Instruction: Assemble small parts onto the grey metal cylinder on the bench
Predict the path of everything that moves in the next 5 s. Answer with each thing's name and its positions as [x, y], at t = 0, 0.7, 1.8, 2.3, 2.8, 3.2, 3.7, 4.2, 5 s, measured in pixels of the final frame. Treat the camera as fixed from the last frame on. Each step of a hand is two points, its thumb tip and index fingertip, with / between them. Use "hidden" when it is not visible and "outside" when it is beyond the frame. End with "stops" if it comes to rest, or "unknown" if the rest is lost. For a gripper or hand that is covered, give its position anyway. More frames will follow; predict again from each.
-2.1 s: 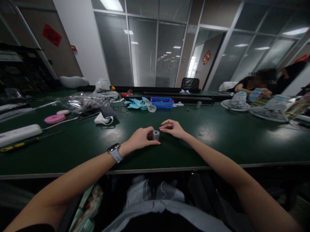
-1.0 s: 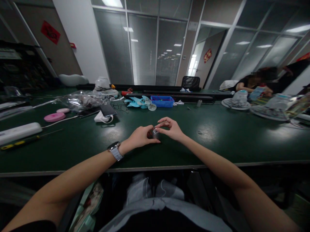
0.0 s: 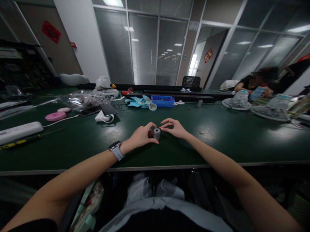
left hand: [160, 143]/[157, 130] [161, 141]/[156, 126] [159, 131]/[159, 126] [159, 131]/[158, 124] [159, 130]/[158, 126] [157, 128]/[155, 121] [153, 124]/[149, 116] [147, 130]/[144, 122] [156, 128]/[154, 122]
right hand: [162, 130]/[161, 124] [156, 128]/[157, 121] [158, 128]/[160, 122] [158, 127]/[159, 122] [161, 127]/[160, 120] [156, 139]/[153, 127] [155, 138]/[155, 128] [157, 137]/[156, 128] [154, 141]/[152, 132]

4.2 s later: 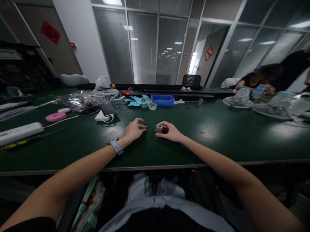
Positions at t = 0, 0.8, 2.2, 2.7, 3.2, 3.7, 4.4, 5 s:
left hand: [146, 130]/[144, 121] [156, 127]/[154, 121] [148, 132]/[148, 126] [157, 127]/[155, 123] [158, 128]/[155, 124] [155, 124]/[154, 122] [154, 122]/[151, 121] [148, 131]/[149, 126]
right hand: [157, 136]/[156, 127] [154, 140]/[152, 131] stops

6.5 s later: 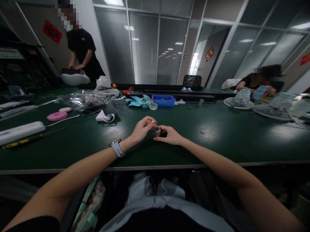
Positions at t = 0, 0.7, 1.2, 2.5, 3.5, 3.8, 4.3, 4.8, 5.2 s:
left hand: [155, 122]/[155, 123] [152, 124]/[149, 121] [149, 132]/[151, 126] [155, 123]/[154, 121] [151, 123]/[149, 119] [146, 131]/[147, 126] [149, 132]/[152, 127] [153, 126]/[152, 122] [158, 127]/[155, 122]

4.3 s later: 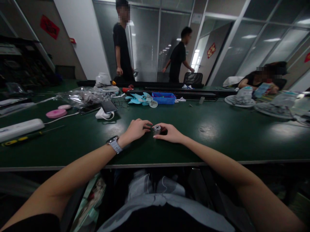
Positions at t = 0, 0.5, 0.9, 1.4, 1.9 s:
left hand: [149, 130]/[152, 125] [153, 124]/[152, 120] [158, 124]/[155, 120] [159, 126]/[159, 121] [160, 129]/[159, 121]

